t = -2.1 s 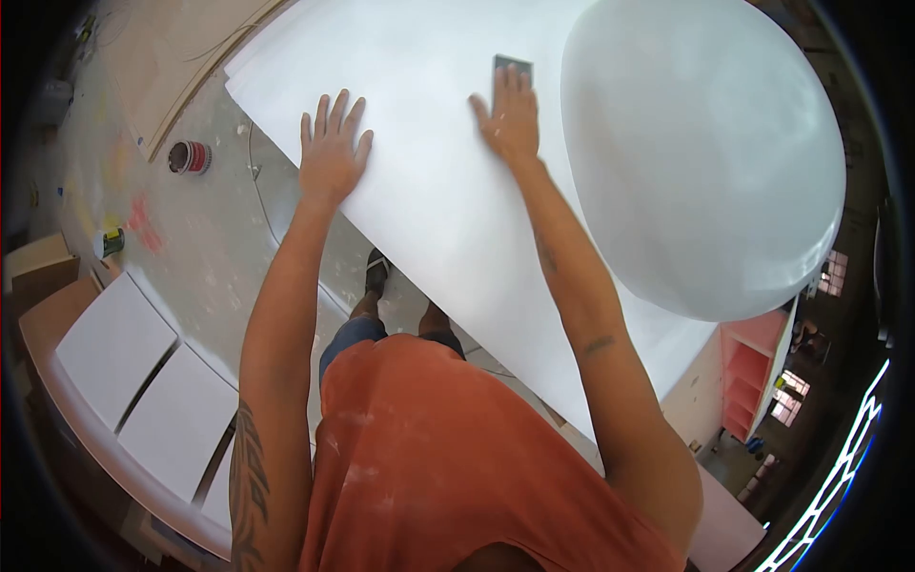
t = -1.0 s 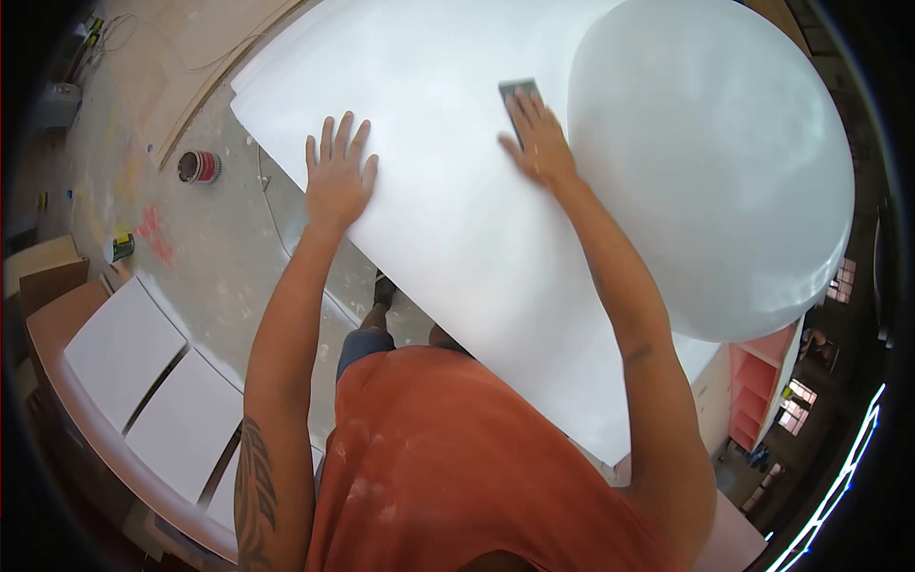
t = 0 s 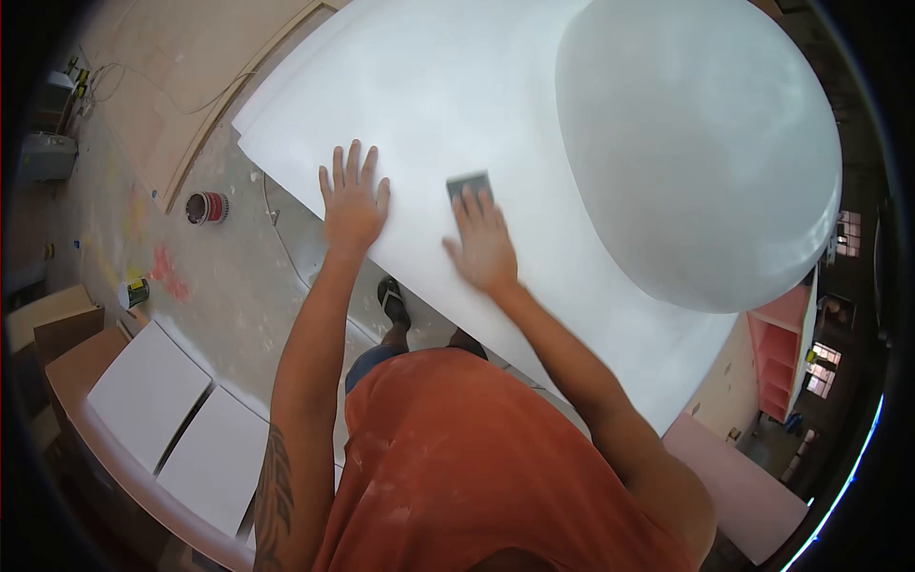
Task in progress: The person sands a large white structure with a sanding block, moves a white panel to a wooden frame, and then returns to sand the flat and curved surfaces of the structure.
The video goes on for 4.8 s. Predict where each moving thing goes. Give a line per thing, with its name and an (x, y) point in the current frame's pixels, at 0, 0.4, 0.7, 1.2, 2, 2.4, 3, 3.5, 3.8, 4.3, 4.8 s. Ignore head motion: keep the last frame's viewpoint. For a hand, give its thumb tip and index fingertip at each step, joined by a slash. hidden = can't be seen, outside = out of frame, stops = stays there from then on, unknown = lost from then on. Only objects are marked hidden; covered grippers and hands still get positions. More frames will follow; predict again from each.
dark grey sanding block: (469, 189) (475, 71) (403, 244) (422, 151) (336, 143) outside (272, 93) (241, 120) (360, 3) outside (388, 16)
right hand: (447, 238)/(459, 197) (440, 110)/(458, 79) (399, 281)/(398, 240) (400, 189)/(417, 156) (344, 175)/(342, 132) (370, 23)/(390, 1) (261, 126)/(270, 95) (235, 147)/(244, 118) (334, 38)/(348, 17) (376, 10)/outside (392, 53)/(391, 21)

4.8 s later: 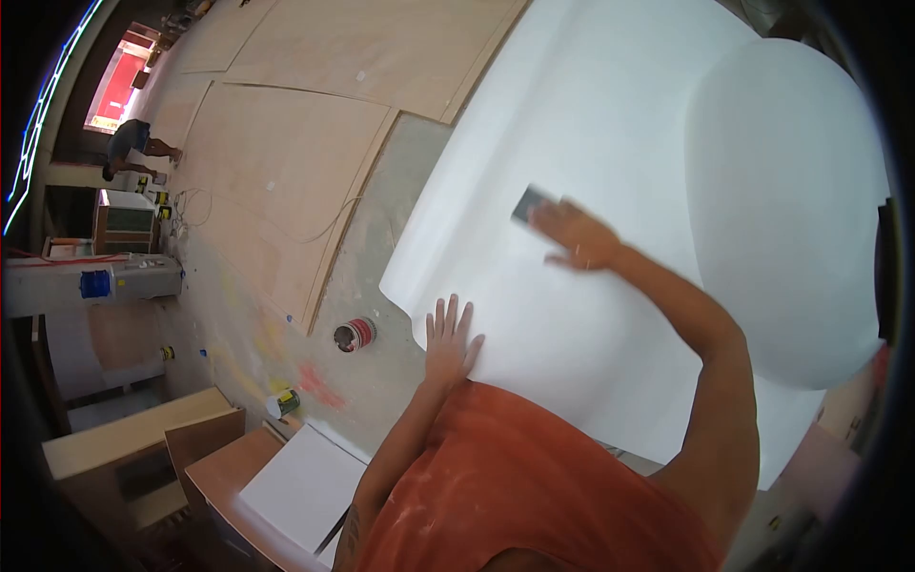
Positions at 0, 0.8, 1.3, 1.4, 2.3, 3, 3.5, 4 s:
dark grey sanding block: (533, 206) (610, 104) (599, 203) (620, 196) (458, 355) (600, 270) (551, 213) (642, 97)
left hand: (481, 337)/(469, 303) (499, 296)/(494, 268) (410, 353)/(413, 349) (407, 348)/(409, 342) (396, 320)/(403, 309) (524, 270)/(525, 238) (524, 259)/(518, 229) (521, 261)/(521, 235)
right hand: (552, 252)/(539, 214) (577, 131)/(593, 109) (583, 251)/(592, 217) (570, 221)/(594, 196) (443, 382)/(464, 363) (583, 320)/(591, 280) (559, 241)/(565, 201) (626, 118)/(641, 101)

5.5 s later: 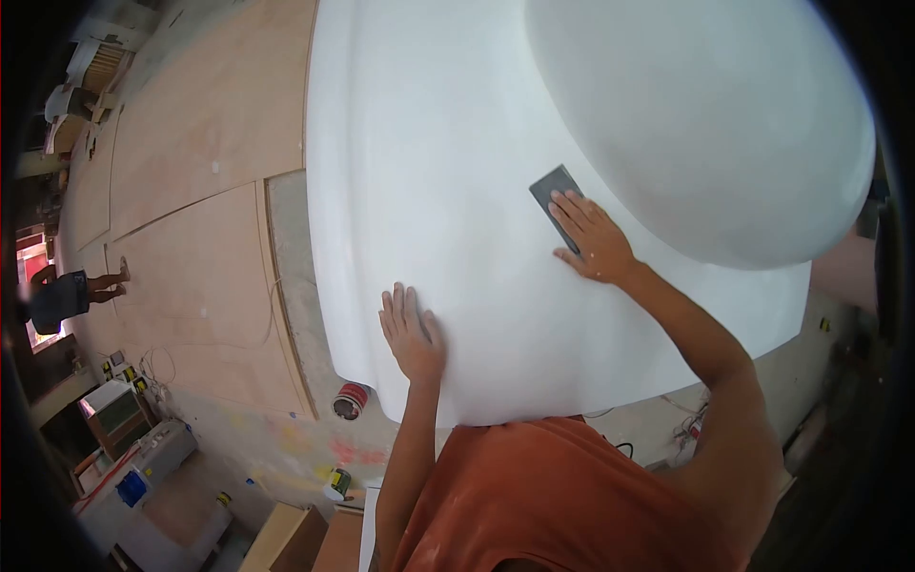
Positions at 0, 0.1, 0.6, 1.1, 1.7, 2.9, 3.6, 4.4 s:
dark grey sanding block: (556, 193) (528, 117) (511, 231) (442, 239) (358, 185) (459, 52) (471, 133) (505, 266)
left hand: (426, 314)/(409, 289) (426, 314)/(409, 289) (427, 314)/(410, 289) (422, 315)/(406, 290) (408, 322)/(387, 299) (427, 310)/(404, 284) (472, 333)/(457, 302) (454, 371)/(444, 344)
right hand: (550, 232)/(551, 184) (522, 175)/(525, 128) (519, 278)/(509, 228) (453, 290)/(443, 242) (371, 233)/(361, 191) (446, 94)/(455, 61) (465, 187)/(467, 146) (502, 313)/(502, 276)

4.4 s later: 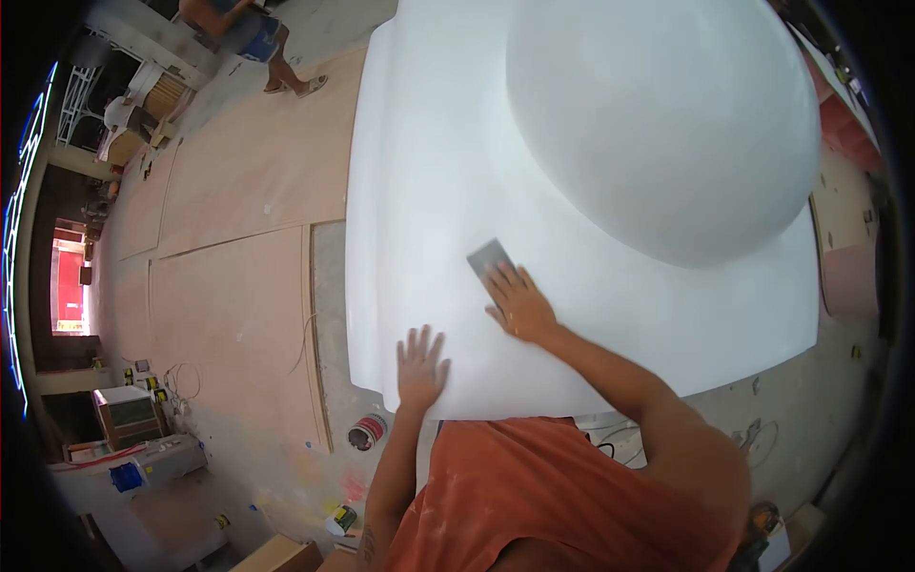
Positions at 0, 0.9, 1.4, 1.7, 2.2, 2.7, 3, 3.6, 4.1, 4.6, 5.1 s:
dark grey sanding block: (490, 263) (586, 434) (804, 294) (827, 144) (817, 81) (819, 80) (806, 132) (813, 119) (764, 48) outside (784, 21)
left hand: (448, 360)/(440, 334) (593, 401)/(585, 389) (714, 198)/(703, 155) (781, 148)/(780, 108) (781, 81)/(762, 43) (734, 94)/(706, 59) (749, 64)/(724, 28) (768, 64)/(748, 29) (780, 203)/(798, 195) (713, 96)/(701, 55) (652, 123)/(635, 86)
right hand: (489, 304)/(488, 272) (602, 450)/(590, 406) (794, 329)/(806, 270) (809, 148)/(827, 141) (799, 101)/(808, 83) (811, 79)/(810, 69) (796, 177)/(807, 145) (805, 169)/(815, 135) (772, 92)/(759, 44) outside (779, 13)/(773, 9)

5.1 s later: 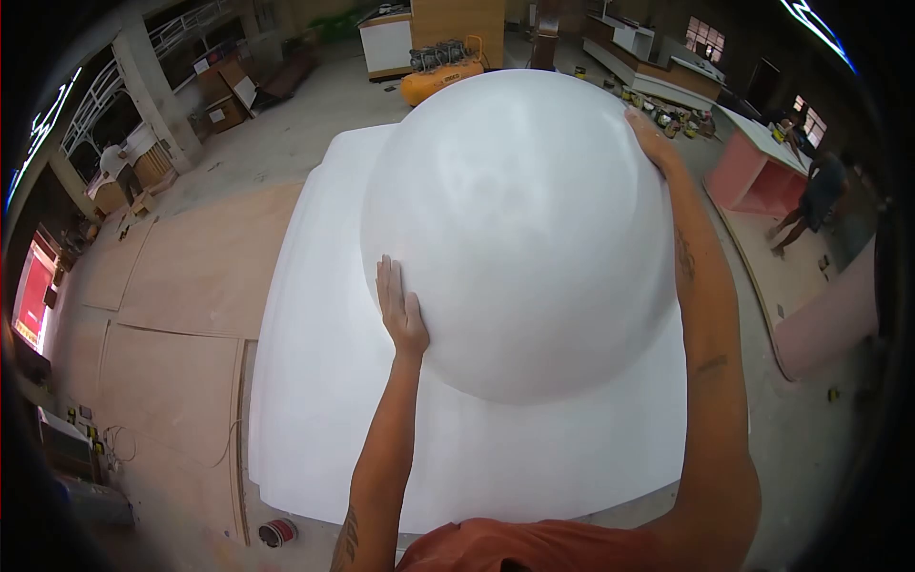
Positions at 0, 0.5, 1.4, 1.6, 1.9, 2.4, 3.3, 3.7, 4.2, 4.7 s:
dark grey sanding block: (631, 113) (398, 210) (506, 106) (451, 120) (444, 266) (513, 296) (556, 105) (366, 279) (389, 140) (558, 86)
left hand: (410, 292)/(397, 261) (384, 331)/(381, 309) (310, 444)/(307, 446) (316, 451)/(318, 453) (327, 460)/(328, 459) (423, 346)/(424, 305) (516, 371)/(492, 346) (514, 395)/(519, 369) (411, 334)/(394, 309) (276, 435)/(286, 443)
right hand: (617, 107)/(622, 104) (418, 256)/(405, 213) (492, 140)/(501, 105) (433, 174)/(451, 133) (478, 319)/(458, 278) (535, 336)/(530, 294) (536, 140)/(554, 112) (390, 306)/(376, 278) (389, 174)/(400, 147) (542, 99)/(553, 86)

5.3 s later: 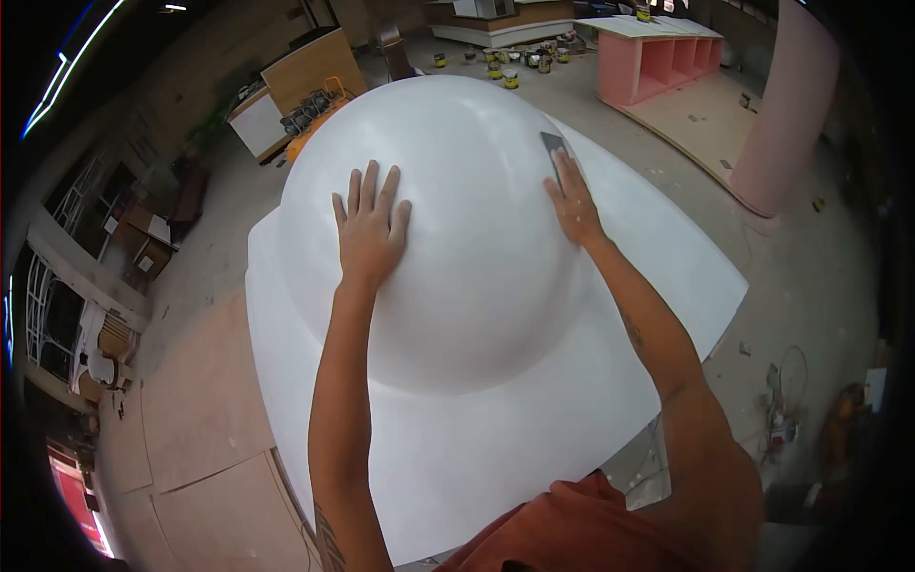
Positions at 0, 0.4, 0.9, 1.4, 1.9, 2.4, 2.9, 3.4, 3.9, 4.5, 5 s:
dark grey sanding block: (555, 150) (485, 245) (508, 141) (505, 112) (597, 190) (598, 191) (590, 299) (602, 239) (587, 154) (605, 243) (601, 241)
left hand: (403, 207)/(398, 174) (413, 140)/(407, 118) (531, 293)/(551, 280) (388, 156)/(378, 138) (462, 178)/(441, 146) (484, 169)/(481, 140) (481, 168)/(478, 141) (480, 167)/(479, 142) (482, 167)/(479, 140) (521, 314)/(539, 291) (400, 291)/(374, 256)
right hand: (541, 187)/(547, 160) (500, 286)/(496, 241) (517, 192)/(513, 156) (493, 156)/(497, 129) (595, 202)/(592, 195) (587, 215)/(588, 199) (582, 314)/(589, 296) (600, 256)/(598, 248) (573, 164)/(575, 156) (585, 266)/(596, 251) (597, 260)/(597, 250)

